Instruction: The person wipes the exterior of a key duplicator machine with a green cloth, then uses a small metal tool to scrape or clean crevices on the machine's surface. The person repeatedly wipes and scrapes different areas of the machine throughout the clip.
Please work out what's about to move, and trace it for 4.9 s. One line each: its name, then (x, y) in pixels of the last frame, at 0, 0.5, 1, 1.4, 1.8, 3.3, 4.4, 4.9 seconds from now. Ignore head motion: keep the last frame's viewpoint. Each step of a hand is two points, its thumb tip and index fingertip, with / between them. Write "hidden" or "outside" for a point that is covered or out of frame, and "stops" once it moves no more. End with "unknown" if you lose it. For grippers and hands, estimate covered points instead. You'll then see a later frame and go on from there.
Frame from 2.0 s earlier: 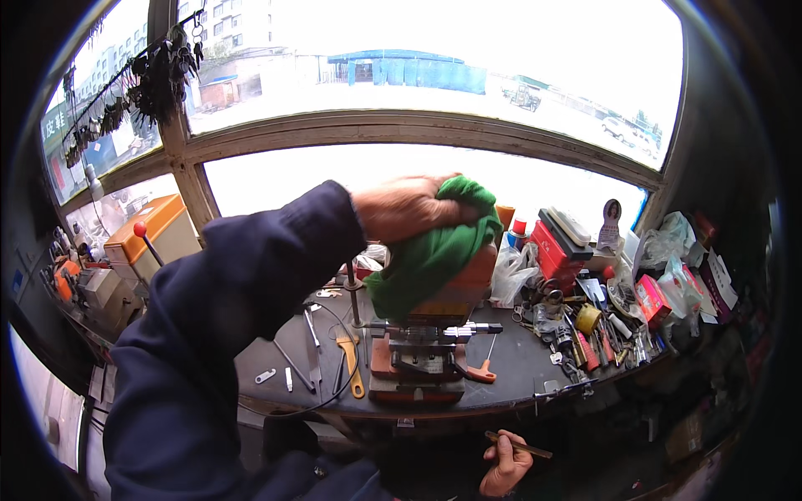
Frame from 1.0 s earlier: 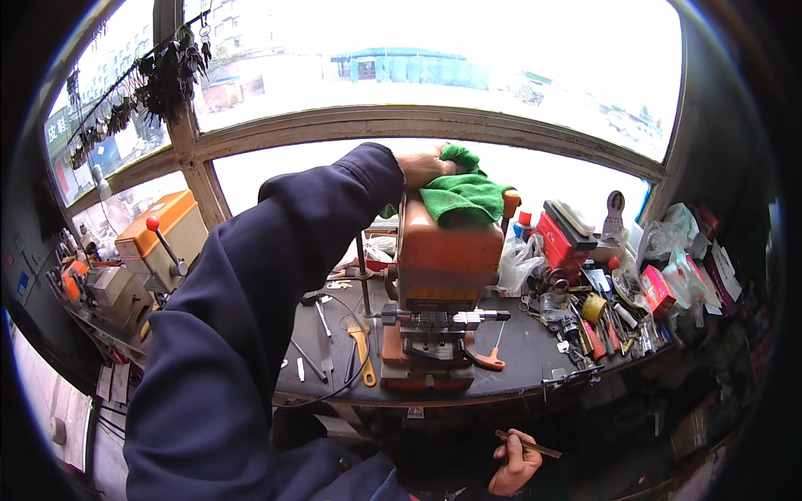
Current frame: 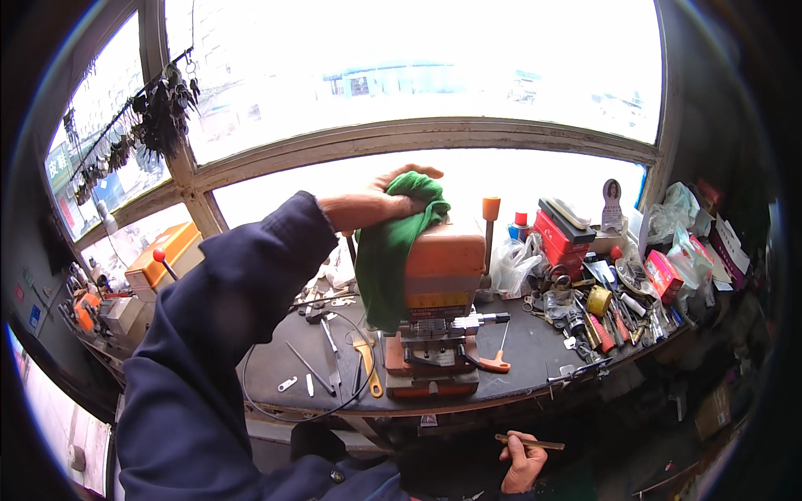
green cloth: (395, 238) (401, 247) (404, 205) (396, 236) (398, 190) (387, 222) (372, 217) (369, 217)
thin flat metal scraper: (530, 442) (524, 448) (518, 448) (507, 438) (505, 454) (529, 403) (497, 303) (488, 302)
left hand: (426, 209)/(442, 175) (432, 223)/(455, 191) (433, 178)/(442, 174) (443, 198)/(450, 176) (451, 171)/(435, 177) (378, 164)/(407, 179) (340, 175)/(383, 176) (336, 178)/(376, 176)
right hand: (511, 437)/(509, 433) (504, 443)/(501, 441) (499, 443)/(495, 440) (491, 434)/(486, 432) (489, 447)/(484, 446) (499, 389)/(508, 376) (474, 272)/(486, 257) (465, 273)/(478, 257)

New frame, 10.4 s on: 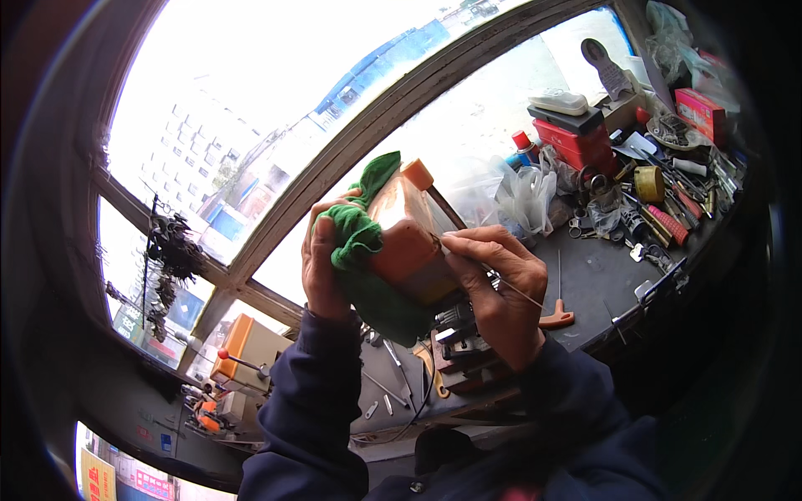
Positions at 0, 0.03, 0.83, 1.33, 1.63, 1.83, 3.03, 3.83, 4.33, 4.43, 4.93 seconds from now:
green cloth: (360, 248) (364, 248) (375, 281) (388, 230) (424, 173) (412, 191) (429, 239) (415, 281) (395, 291) (398, 292) (390, 289)
thin flat metal scraper: (487, 271) (489, 269) (536, 353) (566, 364) (594, 389) (609, 390) (629, 393) (639, 401) (661, 407) (658, 402) (640, 411)
left hand: (314, 216)/(352, 200) (322, 212)/(356, 200) (395, 301)/(352, 261) (353, 206)/(371, 177) (417, 140)/(424, 136) (385, 156)/(400, 150) (403, 147)/(427, 146) (422, 252)/(390, 192) (393, 279)/(366, 246) (387, 272)/(363, 244) (386, 269)/(348, 246)
right hand: (451, 254)/(446, 236) (451, 255)/(446, 236) (509, 335)/(497, 322) (545, 345)/(535, 329) (571, 365)/(565, 349) (584, 368)/(580, 353) (611, 376)/(610, 363) (619, 386)/(620, 375) (643, 393)/(642, 382) (639, 388)/(639, 379) (620, 395)/(619, 381)

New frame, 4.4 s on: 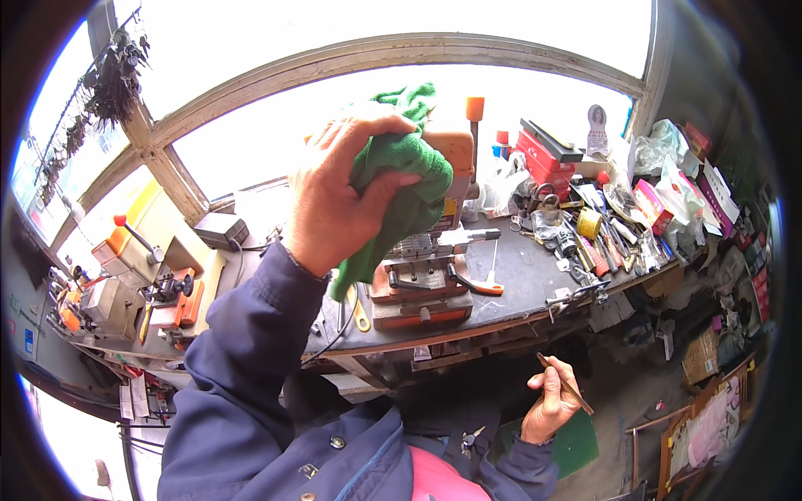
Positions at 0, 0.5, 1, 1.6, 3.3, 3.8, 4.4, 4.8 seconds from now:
green cloth: (407, 194) (411, 187) (328, 261) (340, 288) stops
thin flat metal scraper: (565, 383) (559, 382) (548, 323) (524, 207) (538, 193) (534, 198) stops
left hand: (401, 172)/(402, 132) (411, 166)/(397, 124) (318, 249)/(311, 223) (329, 270)/(327, 252) stops
right hand: (549, 368)/(549, 360) (542, 365)/(542, 353) (503, 290)/(498, 270) (488, 189)/(488, 175) (495, 178)/(497, 164) stops

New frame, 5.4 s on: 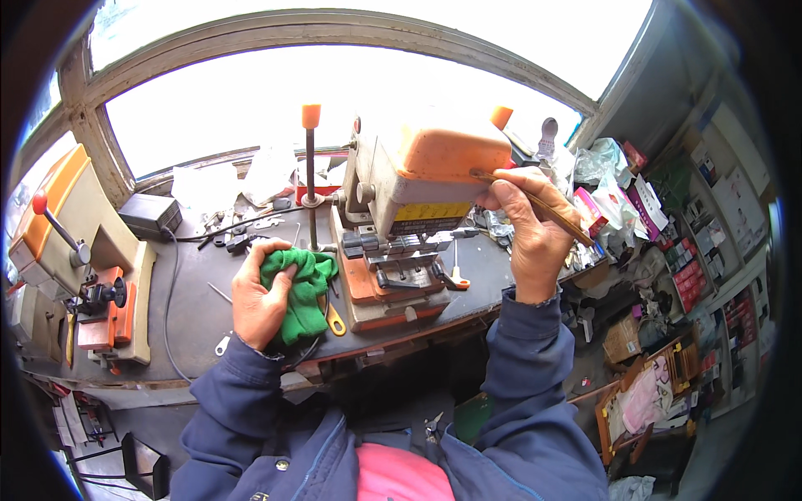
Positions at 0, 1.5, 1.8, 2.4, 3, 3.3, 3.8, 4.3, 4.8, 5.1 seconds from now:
thin flat metal scraper: (539, 207) (523, 201) (519, 200) (500, 198) (505, 204) (514, 198) (519, 185) (515, 190) (503, 202) (499, 199)
right hand: (498, 187)/(496, 175) (477, 182)/(478, 168) (471, 180)/(470, 165) (452, 179)/(453, 164) (456, 184)/(454, 171) (471, 185)/(464, 173) (496, 173)/(487, 168) (487, 176)/(481, 166) (447, 188)/(458, 180) (443, 190)/(452, 181)

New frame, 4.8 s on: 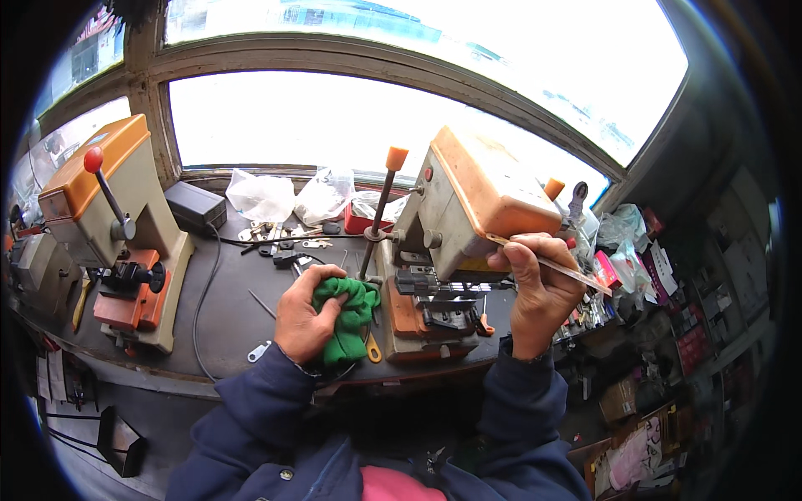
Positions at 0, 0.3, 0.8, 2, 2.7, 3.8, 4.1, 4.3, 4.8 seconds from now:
thin flat metal scraper: (549, 264) (546, 262) (547, 265) (544, 262) (546, 266) (535, 265) (536, 267) (538, 282) (532, 280)
right hand: (506, 247)/(516, 241) (503, 247)/(511, 241) (501, 244)/(508, 239) (500, 247)/(507, 237) (499, 247)/(507, 238) (490, 247)/(498, 238) (490, 248)/(498, 240) stops

